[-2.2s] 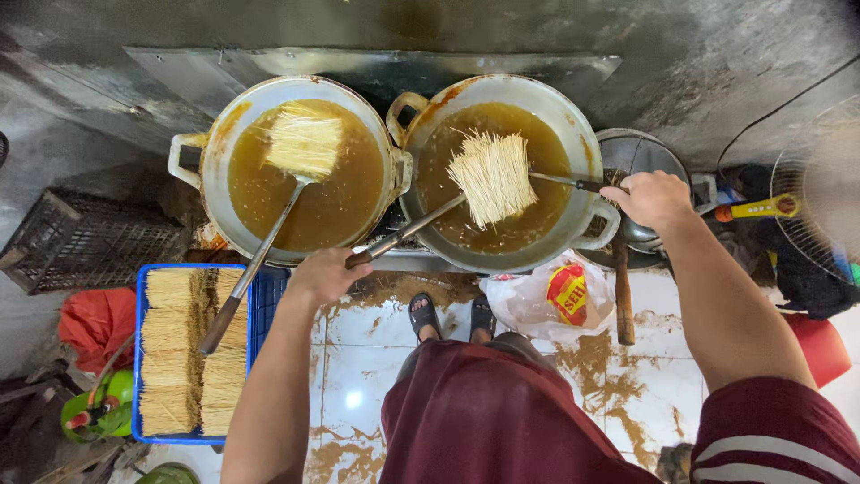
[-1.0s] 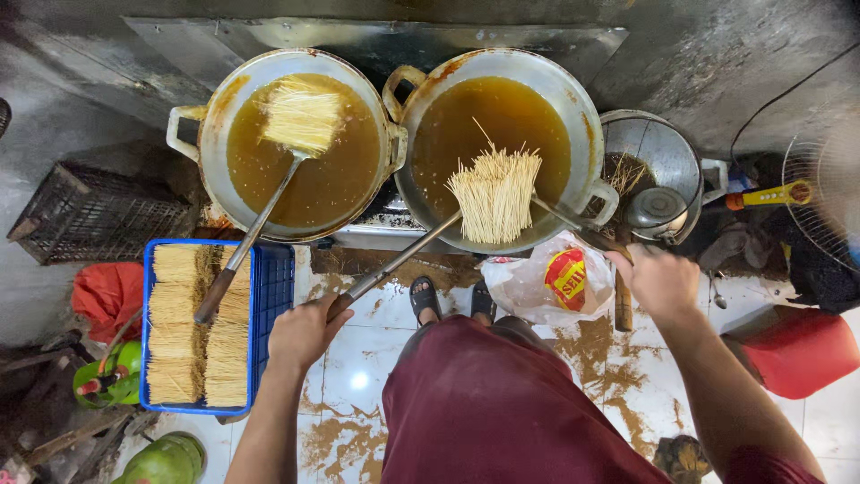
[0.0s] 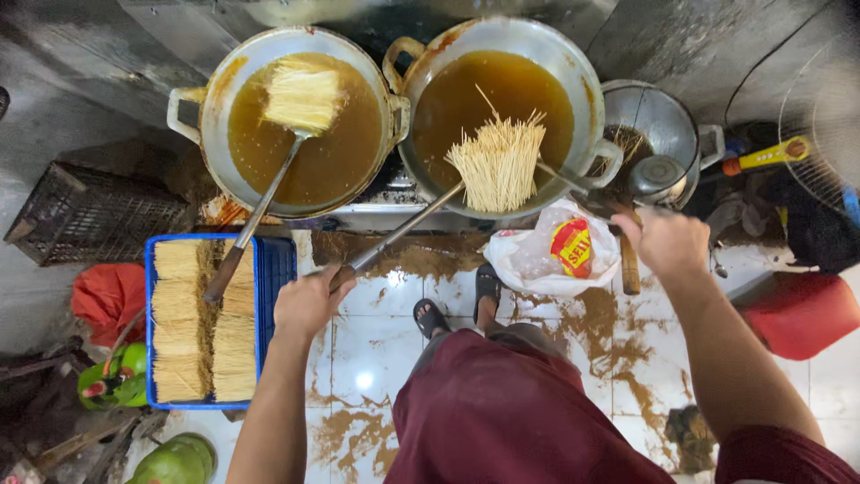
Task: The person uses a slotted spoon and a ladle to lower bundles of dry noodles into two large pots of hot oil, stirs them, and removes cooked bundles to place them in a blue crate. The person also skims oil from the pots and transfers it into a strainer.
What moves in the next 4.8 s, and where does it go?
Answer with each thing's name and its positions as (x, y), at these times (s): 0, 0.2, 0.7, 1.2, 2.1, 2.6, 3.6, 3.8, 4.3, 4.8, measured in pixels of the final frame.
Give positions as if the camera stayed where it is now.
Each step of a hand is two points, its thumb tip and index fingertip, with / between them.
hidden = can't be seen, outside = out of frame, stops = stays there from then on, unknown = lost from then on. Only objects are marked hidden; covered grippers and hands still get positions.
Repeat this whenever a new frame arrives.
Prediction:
bundle of crisp golden noodle sticks: (499, 164) (497, 164) (498, 156) (497, 152) (502, 147) (497, 124) (290, 100) (256, 119) (237, 122) (238, 122)
long steel spatula with brown wooden handle: (413, 222) (411, 221) (414, 220) (412, 202) (417, 198) (409, 176) (212, 169) (189, 182) (173, 183) (175, 192)
shorter steel spatula with dark handle: (570, 181) (570, 185) (571, 184) (571, 154) (576, 153) (578, 118) (414, 64) (379, 83) (364, 86) (364, 85)
left hand: (354, 284)/(337, 266) (354, 285)/(338, 268) (360, 283)/(342, 275) (352, 252)/(338, 249) (360, 249)/(347, 241) (332, 227)/(317, 222) (150, 236)/(147, 230) (132, 246)/(123, 241) (133, 239)/(127, 238) (136, 248)/(139, 248)
right hand: (613, 219)/(643, 224) (611, 223)/(642, 230) (607, 222)/(633, 227) (615, 169)/(642, 173) (619, 164)/(642, 167) (641, 118)/(663, 115) (464, 49)/(495, 49) (424, 71)/(453, 70) (401, 75)/(430, 73) (404, 67)/(432, 67)

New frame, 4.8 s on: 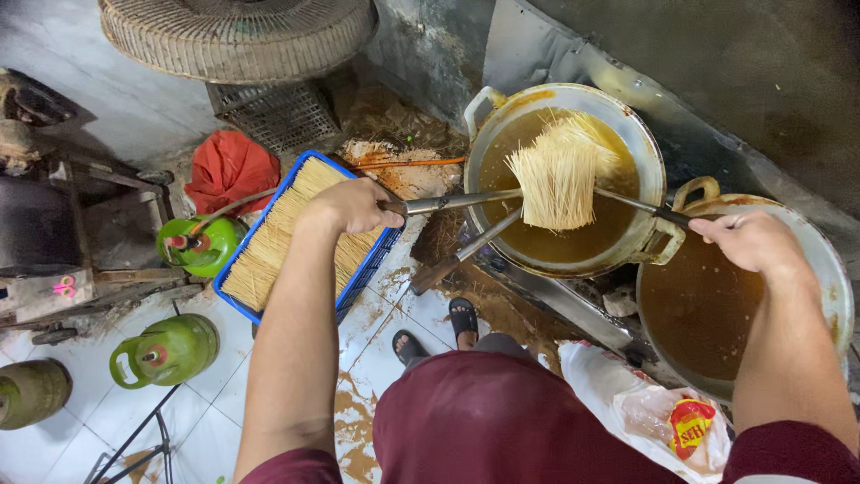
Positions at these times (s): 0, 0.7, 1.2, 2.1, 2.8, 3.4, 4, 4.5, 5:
bundle of crisp golden noodle sticks: (555, 181) (448, 148) (370, 240) (394, 260) (380, 255) stops
long steel spatula with brown wooden handle: (464, 200) (278, 249) (262, 318) (304, 317) (243, 295) (297, 264) (297, 256) (301, 257) (321, 236)
shorter steel spatula with dark handle: (634, 203) (500, 154) (356, 225) (365, 235) (358, 229) (364, 218) (347, 244) (353, 241) (358, 205)
left hand: (402, 224)/(387, 215) (229, 304)/(222, 295) (244, 369)/(239, 372) (294, 362)/(296, 366) (266, 341)/(259, 321) (322, 282)/(315, 276) (323, 275)/(316, 270) (328, 276)/(319, 269) (320, 293)/(323, 282)
right hand: (699, 227)/(714, 241) (544, 168)/(570, 170) (376, 219)/(395, 211) (380, 239)/(397, 233) (370, 235)/(392, 230) (385, 222)/(404, 221) (380, 244)/(376, 236) (383, 246)/(381, 236) (369, 248)/(371, 265)

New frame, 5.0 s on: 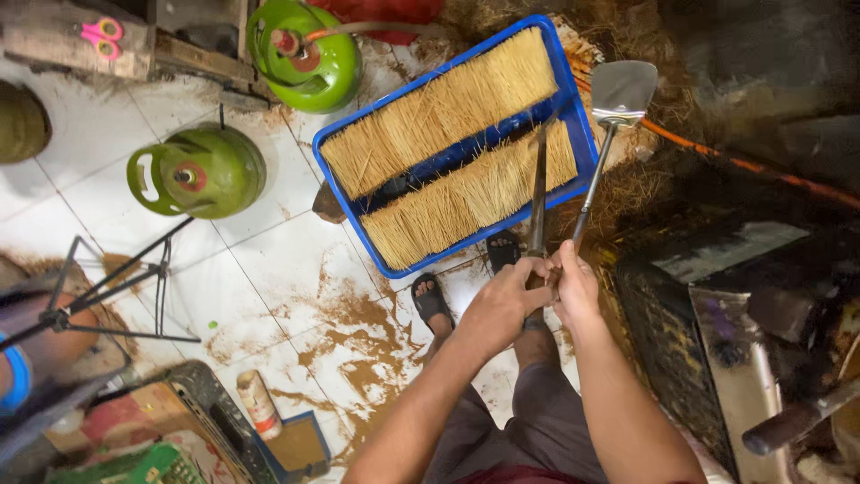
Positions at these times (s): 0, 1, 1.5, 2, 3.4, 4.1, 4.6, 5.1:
long steel spatula with brown wooden handle: (539, 202) (527, 131) (564, 136) (565, 227) outside outside stops
shorter steel spatula with dark handle: (595, 181) (607, 110) (647, 123) (679, 272) outside outside stops
left hand: (531, 308)/(547, 301) (490, 166)/(475, 149) (472, 153)/(464, 148) (521, 354)/(517, 345) outside outside (691, 459)/(667, 445) outside
right hand: (569, 245)/(556, 265) (534, 220)/(549, 217) (549, 222)/(565, 225) (513, 308)/(526, 316) outside outside outside outside

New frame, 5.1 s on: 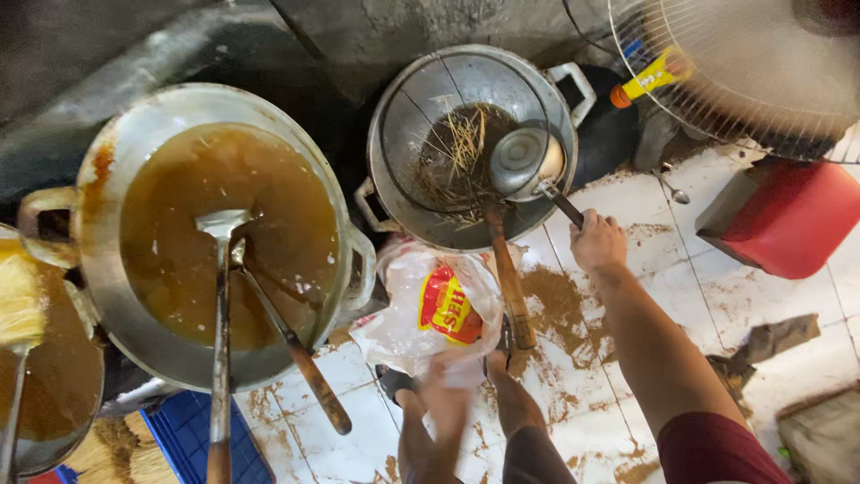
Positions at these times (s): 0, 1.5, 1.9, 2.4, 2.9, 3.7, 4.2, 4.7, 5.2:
long steel spatula with brown wooden handle: (222, 350) (222, 350) (250, 380) (233, 409) (213, 349) (258, 394) (226, 337) (220, 346) (232, 344)
saucepan-shaped metal ladle with black handle: (527, 164) (315, 133) (225, 249) (249, 225) (230, 232) (84, 278) (119, 301) (105, 305) (39, 331)
left hand: (460, 357)/(445, 347) (385, 389)/(392, 375) (320, 415)/(308, 387) (314, 424)/(301, 396) (313, 415)/(300, 386) (314, 407)/(291, 377) (305, 405)/(287, 375) stops
right hand: (571, 226)/(585, 220) (416, 263)/(424, 263) (292, 298)/(311, 282) (291, 270)/(308, 269) (288, 279)/(279, 287) (179, 323)/(176, 330) (189, 328)/(195, 331) (167, 340)/(185, 338) (127, 380)/(128, 346)

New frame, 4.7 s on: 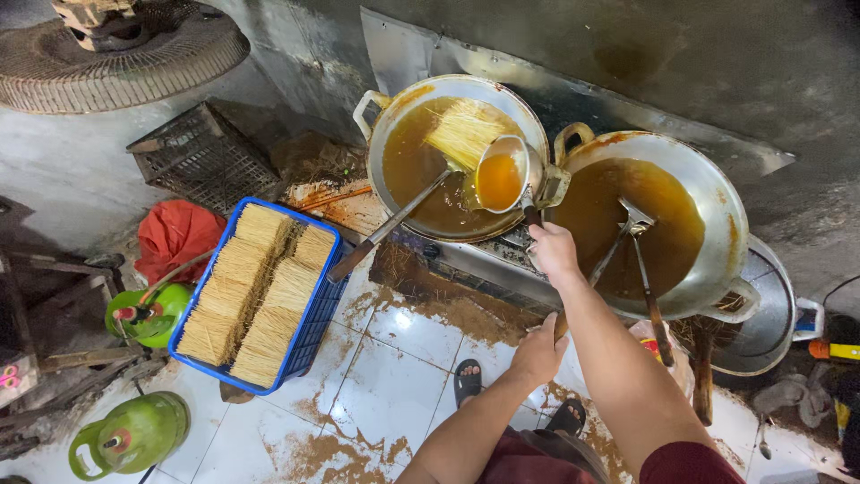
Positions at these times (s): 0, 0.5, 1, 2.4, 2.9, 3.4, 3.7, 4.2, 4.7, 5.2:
long steel spatula with brown wooden handle: (603, 263) (602, 268) (585, 284) (608, 261) (596, 274) (586, 285) (594, 276) stops
saucepan-shaped metal ladle with black handle: (508, 175) (495, 156) (610, 177) (531, 171) (490, 161) (621, 148) (814, 222) (801, 325) (817, 348) (765, 372)
wire mesh strainer with wooden handle: (746, 316) (746, 316) (746, 316) (746, 316) (746, 316) (746, 316) (740, 310) (729, 301) (749, 286) (791, 288)
left hand: (565, 340)/(552, 312) (566, 339)/(552, 313) (564, 339)/(550, 312) (564, 340)/(551, 312) (561, 336)/(548, 310) (556, 342)/(539, 304) (629, 416)/(625, 388) (682, 435)/(655, 405) (675, 411)/(661, 412) (701, 410)/(697, 412)
right hand: (532, 226)/(530, 234) (525, 227)/(535, 211) (612, 240)/(615, 240) (557, 226)/(552, 231) (523, 228)/(535, 211) (650, 232)/(636, 233) (809, 318)/(784, 316) (783, 390)/(773, 390) (821, 438)/(825, 433) (768, 441)/(775, 437)

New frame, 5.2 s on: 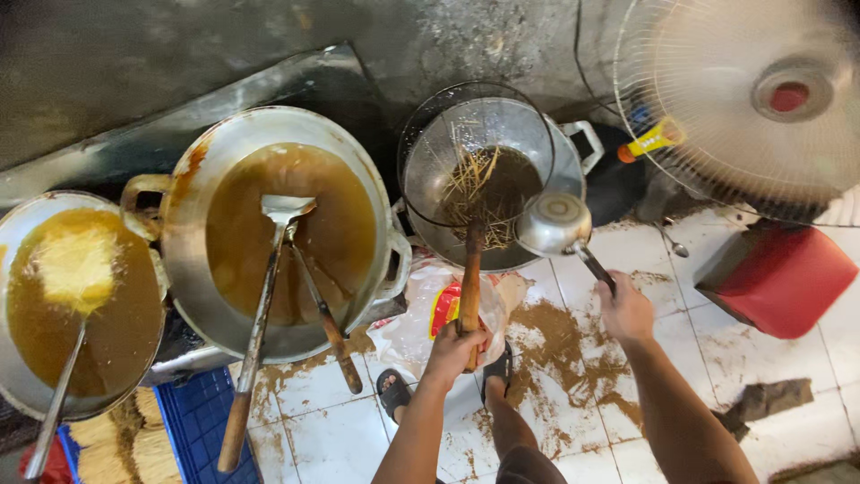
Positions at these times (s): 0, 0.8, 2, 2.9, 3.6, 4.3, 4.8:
bundle of pale yellow noodles: (77, 266) (77, 266) (77, 266) (77, 266) (73, 258) (75, 249) (31, 271)
long steel spatula with brown wooden handle: (261, 320) (261, 320) (233, 328) outside stops
shorter steel spatula with dark handle: (320, 302) (320, 302) (373, 249) (194, 268) (152, 281) (107, 215) (80, 249)
long steel spatula with dark wooden handle: (60, 390) (60, 390) (60, 390) (60, 390) (31, 427) (6, 415) (12, 399)
saucepan-shaped metal ladle with black handle: (554, 225) (503, 223) (503, 223) hidden hidden hidden hidden
wire mesh strainer with wooden handle: (476, 157) (452, 194) stops
left hand: (484, 332)/(482, 337) (475, 363)/(450, 335) (328, 418)/(333, 382) (57, 470)/(43, 444) outside outside/(30, 483) outside/(38, 471)
right hand: (599, 283)/(607, 272) (583, 310)/(598, 299) (403, 305)/(424, 287) (227, 314)/(244, 297) (167, 312)/(180, 287) (106, 237)/(125, 219) (93, 286)/(103, 257)

